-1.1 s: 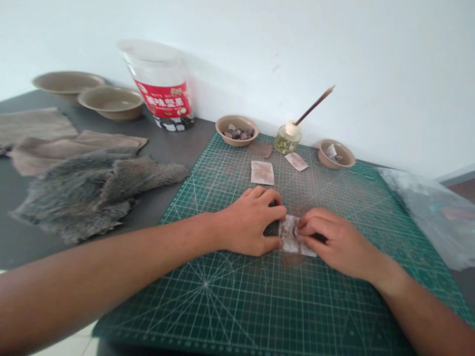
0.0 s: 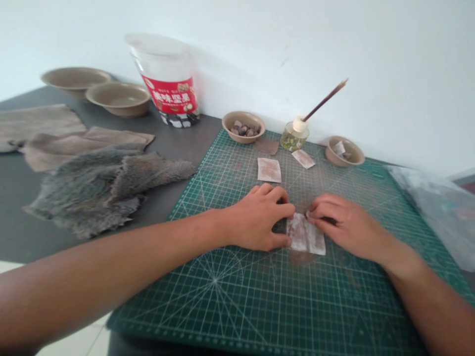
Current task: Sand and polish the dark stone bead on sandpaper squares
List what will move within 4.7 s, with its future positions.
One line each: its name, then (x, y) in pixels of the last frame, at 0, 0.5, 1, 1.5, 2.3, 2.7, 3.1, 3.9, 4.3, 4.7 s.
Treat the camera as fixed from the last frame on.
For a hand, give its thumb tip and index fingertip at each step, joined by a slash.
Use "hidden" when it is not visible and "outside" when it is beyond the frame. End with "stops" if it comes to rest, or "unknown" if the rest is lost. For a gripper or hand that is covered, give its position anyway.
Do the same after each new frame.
dark stone bead: (310, 216) (300, 235) (306, 248) (307, 238) (304, 221) (311, 221) (304, 247) (312, 227) (303, 246) (310, 216)
right hand: (310, 233)/(309, 239) (309, 236)/(310, 244) (308, 243)/(310, 251) (308, 240)/(309, 248) (312, 233)/(310, 239) (311, 235)/(313, 241) (310, 240)/(312, 247) (312, 237)/(315, 244) (311, 239)/(313, 247) (315, 229)/(313, 237)

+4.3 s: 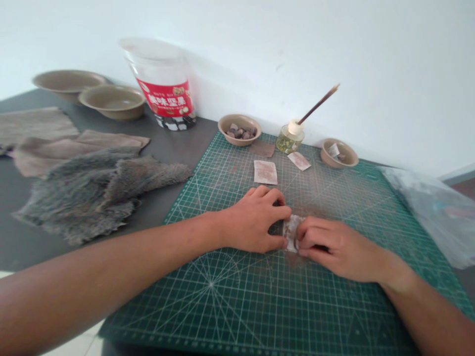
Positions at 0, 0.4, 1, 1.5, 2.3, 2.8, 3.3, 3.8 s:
dark stone bead: (298, 243) (304, 214) (298, 222) (297, 249) (303, 213) (295, 245) (307, 223) (294, 229)
right hand: (305, 237)/(307, 244) (309, 226)/(308, 234) (306, 230)/(305, 237) (302, 242)/(303, 249) (306, 228)/(305, 233) (304, 238)/(306, 245) (305, 235)/(307, 242) (306, 232)/(305, 238)

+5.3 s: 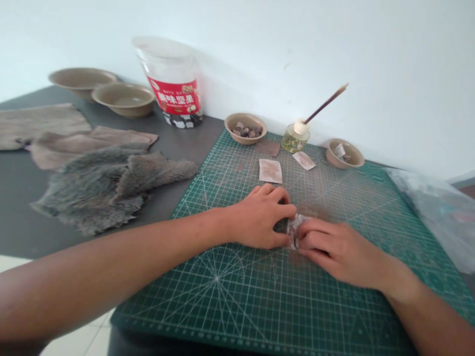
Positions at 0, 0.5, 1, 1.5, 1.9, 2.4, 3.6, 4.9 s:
dark stone bead: (297, 242) (308, 213) (302, 240) (346, 213) (343, 218) (330, 233) (328, 240) (322, 249)
left hand: (288, 240)/(289, 220) (287, 239)/(289, 219) (287, 240)/(290, 220) (286, 237)/(289, 220) (293, 230)/(296, 216) (315, 237)/(332, 227) (328, 256)/(328, 229) (332, 271)/(324, 248)
right hand: (306, 236)/(305, 242) (307, 230)/(310, 236) (310, 245)/(311, 248) (359, 217)/(353, 206) (358, 218)/(350, 212) (342, 235)/(334, 223) (345, 249)/(336, 235) (332, 267)/(327, 241)

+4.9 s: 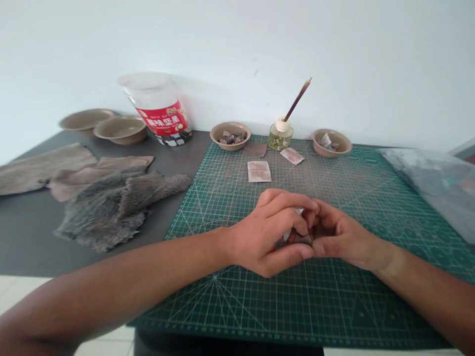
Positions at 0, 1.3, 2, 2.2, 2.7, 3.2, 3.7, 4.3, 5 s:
dark stone bead: (304, 239) (310, 232) (292, 225) (291, 225) (297, 216) (293, 216) (292, 229) (291, 236) (299, 206)
left hand: (313, 258)/(306, 238) (311, 251)/(303, 231) (280, 239)/(280, 220) stops
right hand: (314, 255)/(309, 231) (315, 239)/(316, 225) (296, 232)/(294, 230) (297, 230)/(290, 231) (299, 229)/(299, 236) (300, 228)/(303, 234) (301, 227)/(303, 234) (301, 230)/(303, 237) (303, 221)/(303, 228)

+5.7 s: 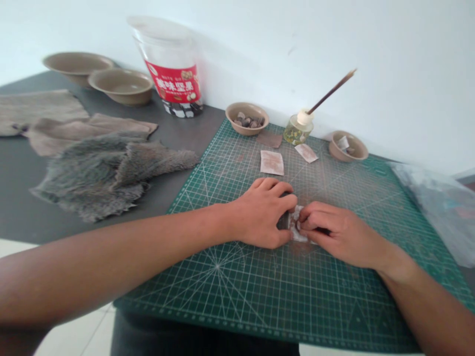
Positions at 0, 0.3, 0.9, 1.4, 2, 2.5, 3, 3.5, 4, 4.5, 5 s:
dark stone bead: (299, 225) (296, 230) (304, 216) (301, 212) (304, 208) (300, 233) (307, 228) (308, 204) (297, 225) (307, 235) (308, 206)
right hand: (305, 232)/(305, 241) (301, 237)/(302, 245) (306, 228)/(307, 235) (308, 223)/(309, 230) (308, 224)/(308, 230) (309, 229)/(310, 237) (307, 229)/(309, 236) (310, 221)/(309, 227) (307, 225)/(308, 231) (308, 231)/(309, 238) (309, 223)/(310, 229)

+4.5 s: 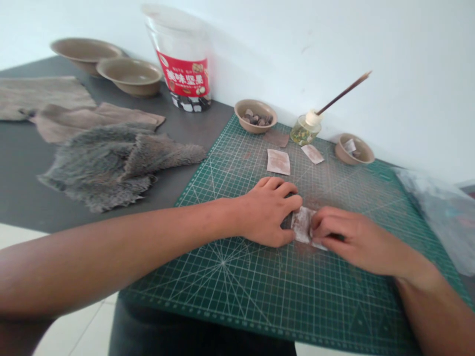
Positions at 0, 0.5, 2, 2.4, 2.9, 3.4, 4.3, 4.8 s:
dark stone bead: (312, 233) (315, 205) (315, 220) (307, 236) (311, 222) (313, 208) (339, 216) (336, 214)
left hand: (293, 234)/(294, 211) (293, 234)/(294, 211) (292, 234)/(294, 211) (293, 235)/(294, 212) (293, 234)/(295, 211) (293, 234)/(295, 211) (297, 227)/(297, 212) (332, 225)/(338, 203)
right hand: (313, 229)/(314, 237) (315, 222)/(315, 228) (314, 227)/(316, 233) (315, 228)/(316, 235) (312, 226)/(312, 234) (312, 224)/(313, 230) (341, 225)/(336, 211) (355, 218)/(346, 208)

